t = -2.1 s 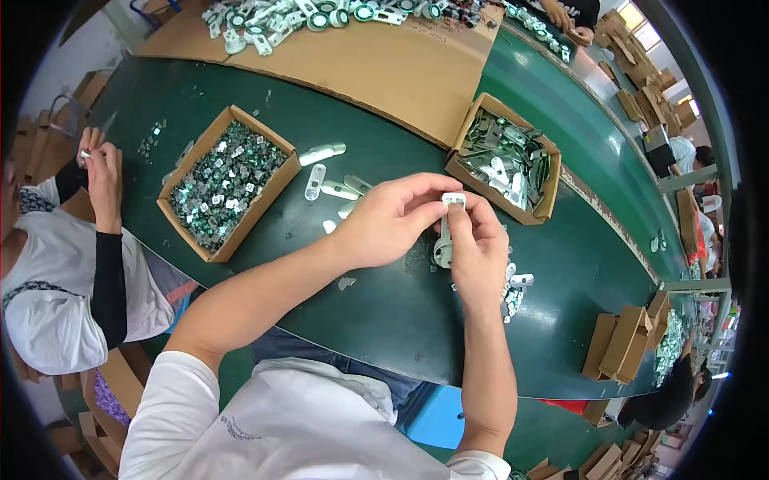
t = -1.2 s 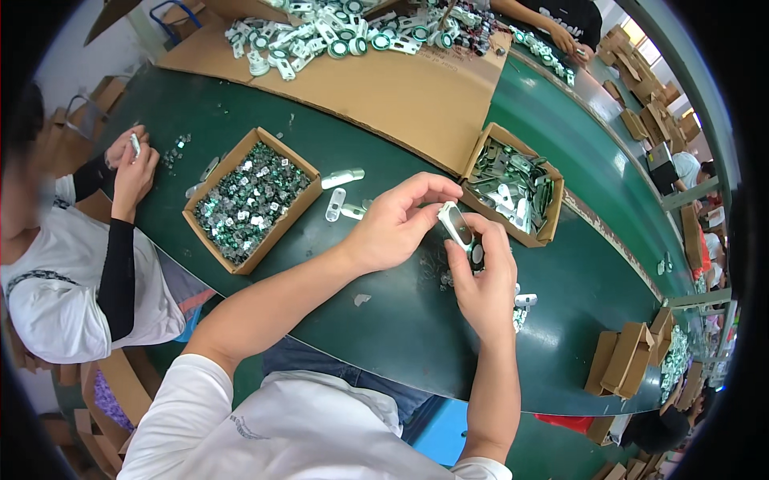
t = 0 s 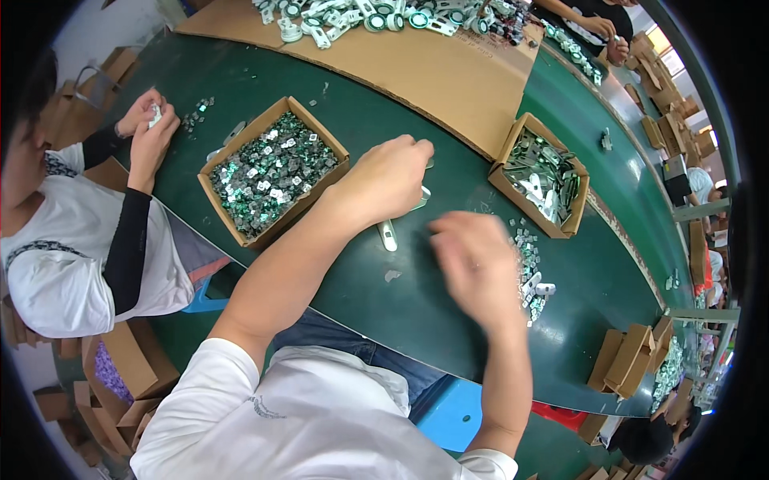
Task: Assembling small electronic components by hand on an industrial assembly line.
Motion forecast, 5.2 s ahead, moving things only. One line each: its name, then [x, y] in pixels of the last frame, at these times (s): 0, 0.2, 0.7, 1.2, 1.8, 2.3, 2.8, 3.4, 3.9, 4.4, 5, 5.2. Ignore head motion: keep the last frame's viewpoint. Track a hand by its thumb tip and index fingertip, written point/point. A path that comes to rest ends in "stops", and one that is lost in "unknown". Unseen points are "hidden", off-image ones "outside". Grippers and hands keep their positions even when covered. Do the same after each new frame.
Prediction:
mint handheld fan housing: hidden hidden hidden hidden hidden hidden hidden hidden hidden hidden [379, 27] [397, 36]
shiny oval cover plate: hidden hidden [421, 196] [430, 191] [460, 209] [471, 208] [482, 214] [487, 222] [479, 162] hidden hidden hidden
small square button: hidden hidden hidden [477, 258] [476, 259] [498, 243] [500, 225] [490, 225] hidden hidden hidden hidden
left hand: [413, 166]/[419, 155] [418, 154]/[418, 144] [416, 181]/[402, 173] [443, 203]/[435, 192] [466, 219]/[463, 209] [469, 215]/[474, 203] [479, 218]/[486, 213] [482, 226]/[492, 224] [481, 160]/[487, 159] [481, 212]/[481, 205] [484, 223]/[486, 210] [481, 217]/[481, 207]
right hand: [445, 242]/[444, 229] [380, 266]/[374, 240] [503, 251]/[505, 247] [481, 265]/[488, 256] [483, 262]/[484, 258] [506, 244]/[506, 239] [508, 226]/[504, 218] [492, 231]/[503, 217] [475, 206]/[478, 184] [368, 15]/outside [350, 35]/[359, 18] [381, 41]/[393, 28]

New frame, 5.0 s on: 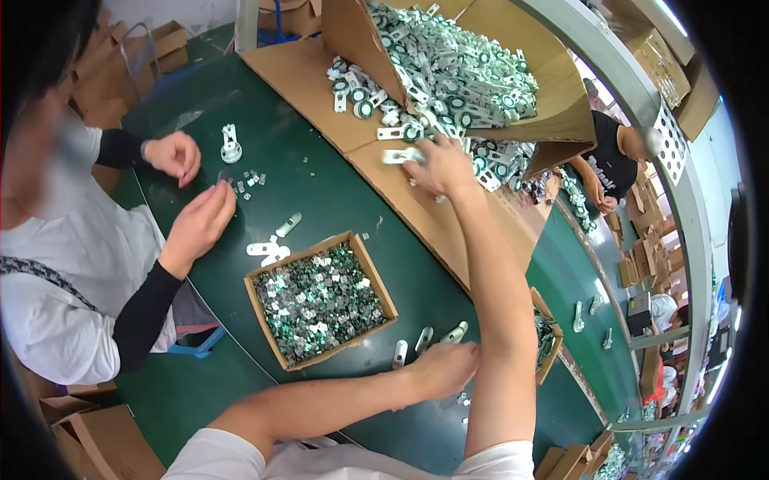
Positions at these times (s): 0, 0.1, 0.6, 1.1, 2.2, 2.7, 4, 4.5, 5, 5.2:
mint handheld fan housing: [435, 162] [450, 183] [515, 228] [511, 288] [514, 398] [512, 401] [522, 395] [521, 396] [594, 371] [599, 369]
mint handheld fan housing: hidden hidden [491, 253] [490, 270] [520, 282] stops
shiny oval cover plate: hidden hidden hidden hidden [477, 376] [475, 381] [490, 367] [491, 363] hidden hidden
left hand: [473, 371]/[477, 360] [473, 366]/[475, 358] [471, 364]/[473, 357] [470, 359]/[473, 351] [487, 357]/[484, 372] [488, 369]/[484, 378] [477, 365]/[485, 356] [483, 362]/[497, 338] [452, 333]/[446, 322] [448, 331]/[442, 322]
right hand: [409, 161]/[420, 143] [437, 185]/[447, 169] [495, 221]/[501, 221] [496, 255]/[506, 251] [505, 386]/[513, 365] [502, 387]/[512, 366] [495, 385]/[514, 363] [492, 384]/[513, 364] [593, 362]/[585, 361] [586, 367]/[586, 364]

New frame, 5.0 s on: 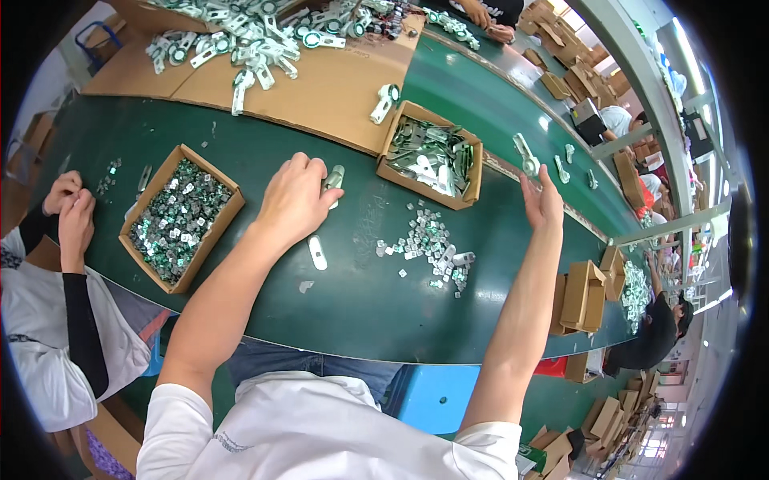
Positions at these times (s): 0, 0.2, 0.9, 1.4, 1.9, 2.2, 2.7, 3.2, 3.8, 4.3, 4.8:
mint handheld fan housing: [526, 156] [518, 138] stops
mint handheld fan housing: hidden hidden hidden hidden hidden hidden hidden [232, 90] [294, 118] [410, 194] [380, 207]
shiny oval cover plate: [333, 179] [320, 183] [340, 193] [360, 204] [361, 189] [375, 205] [381, 204] [380, 204] [379, 205] [362, 208] [368, 214]
small square button: hidden hidden [375, 240] [390, 209] [384, 211] [379, 207] hidden hidden hidden hidden hidden
left hand: [328, 186]/[315, 178] [322, 187]/[310, 181] [351, 195]/[338, 192] [362, 204]/[363, 203] [371, 206]/[372, 198] [375, 219]/[379, 206] [369, 210]/[377, 210] [383, 219]/[382, 216] [368, 213]/[373, 207] [356, 205]/[370, 206] [360, 181]/[378, 206]
right hand: [539, 164]/[531, 167] [529, 167]/[530, 167] [386, 238]/[385, 234] [397, 217]/[393, 208] [391, 209]/[383, 206] [386, 211]/[385, 205] [394, 193]/[405, 179] [223, 85]/[239, 67] [294, 106]/[316, 75] [430, 204]/[442, 170] [402, 219]/[411, 178]

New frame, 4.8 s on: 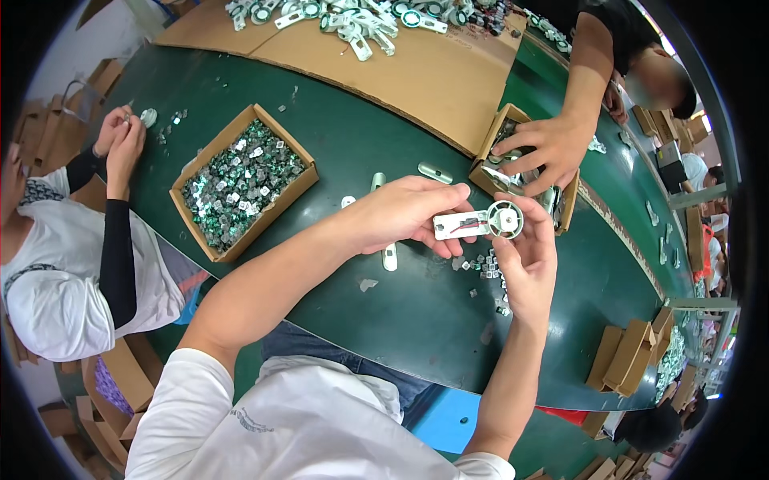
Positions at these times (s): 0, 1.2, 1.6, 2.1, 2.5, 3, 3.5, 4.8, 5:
mint handheld fan housing: [479, 222] [478, 224] [476, 222] [485, 198] [483, 196] [591, 166] [637, 202] stops
shiny oval cover plate: [461, 224] hidden hidden [472, 194] [469, 190] hidden hidden hidden hidden
shiny oval cover plate: [435, 173] [435, 173] [435, 173] [436, 174] [437, 175] [438, 177] [438, 163] [469, 219] [478, 224]
left hand: [462, 187]/[472, 218] [466, 206]/[465, 225] [465, 206]/[463, 223] [459, 201]/[462, 183] [461, 202]/[465, 173] [437, 172]/[436, 163] [431, 163]/[427, 159] [462, 222]/[473, 218] [463, 224]/[474, 223]
right hand: [496, 239]/[515, 196] [488, 231]/[498, 201] [483, 230]/[495, 199] [497, 227]/[516, 203] [495, 227]/[512, 207] [612, 182]/[603, 183] [522, 233]/[521, 224] [477, 228]/[483, 224] [475, 230]/[486, 223]

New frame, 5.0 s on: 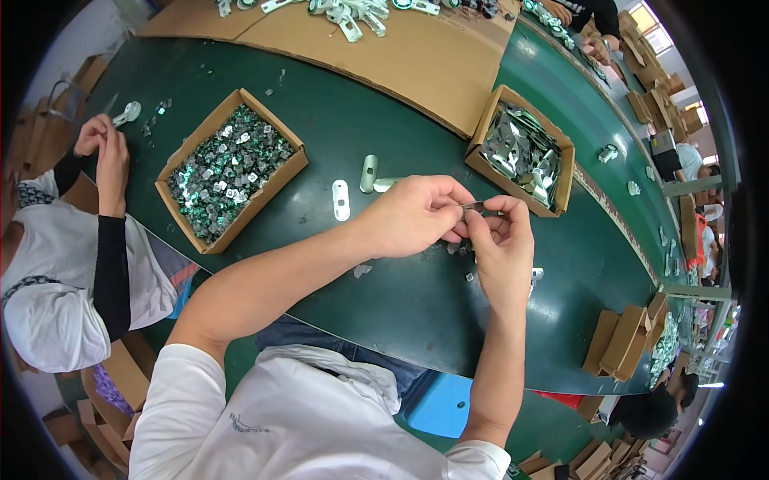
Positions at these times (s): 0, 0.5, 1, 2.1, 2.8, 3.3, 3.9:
mint handheld fan housing: hidden hidden hidden hidden [333, 4] outside [513, 203]
shiny oval cover plate: [473, 206] [457, 198] [461, 201] [475, 198] hidden hidden [443, 197]
small square button: [469, 210] [445, 215] [501, 206] [476, 202] hidden hidden hidden
left hand: [458, 207]/[469, 206] [448, 196]/[457, 197] [453, 194]/[462, 197] [469, 200]/[477, 199] [471, 226]/[475, 213] [461, 217]/[465, 201] [437, 196]/[451, 195]
right hand: [471, 212]/[482, 206] [453, 222]/[456, 215] [509, 206]/[499, 196] [480, 202]/[483, 187] [343, 11]/outside [396, 5]/[407, 2] [509, 212]/[534, 164]

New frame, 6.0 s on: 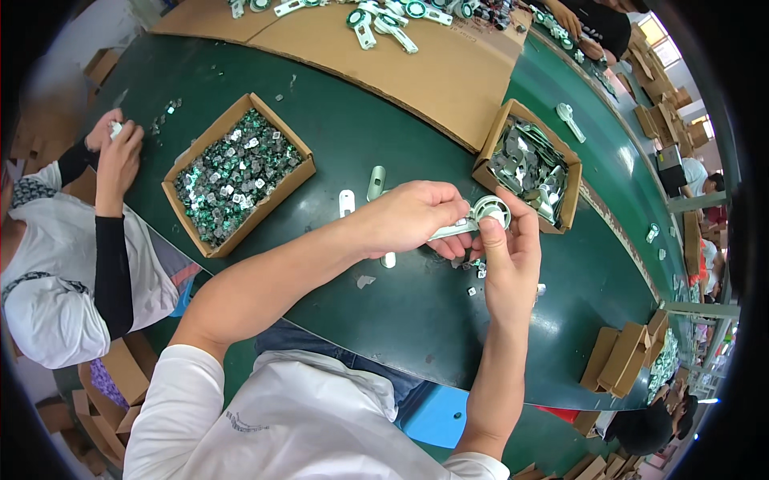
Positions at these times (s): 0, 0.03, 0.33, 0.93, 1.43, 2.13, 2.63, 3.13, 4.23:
mint handheld fan housing: [472, 221] [473, 221] [471, 216] [472, 216] [488, 203] [490, 196] [487, 191] [489, 194] [616, 159]
shiny oval cover plate: [454, 228] [453, 228] [452, 222] [454, 222] [470, 201] [474, 190] [474, 183] [474, 184] hidden
left hand: [468, 202]/[467, 224] [468, 202]/[466, 223] [466, 197]/[463, 219] [467, 198]/[461, 223] [462, 188]/[463, 202] [458, 197]/[459, 177] [461, 195]/[468, 151] [456, 189]/[458, 164] [434, 190]/[420, 178]
right hand: [486, 216]/[496, 193] [485, 216]/[496, 193] [486, 210]/[496, 188] [493, 207]/[494, 188] [503, 208]/[514, 180] [501, 213]/[521, 180] [497, 215]/[515, 183] [498, 214]/[515, 184] [528, 243]/[529, 236]

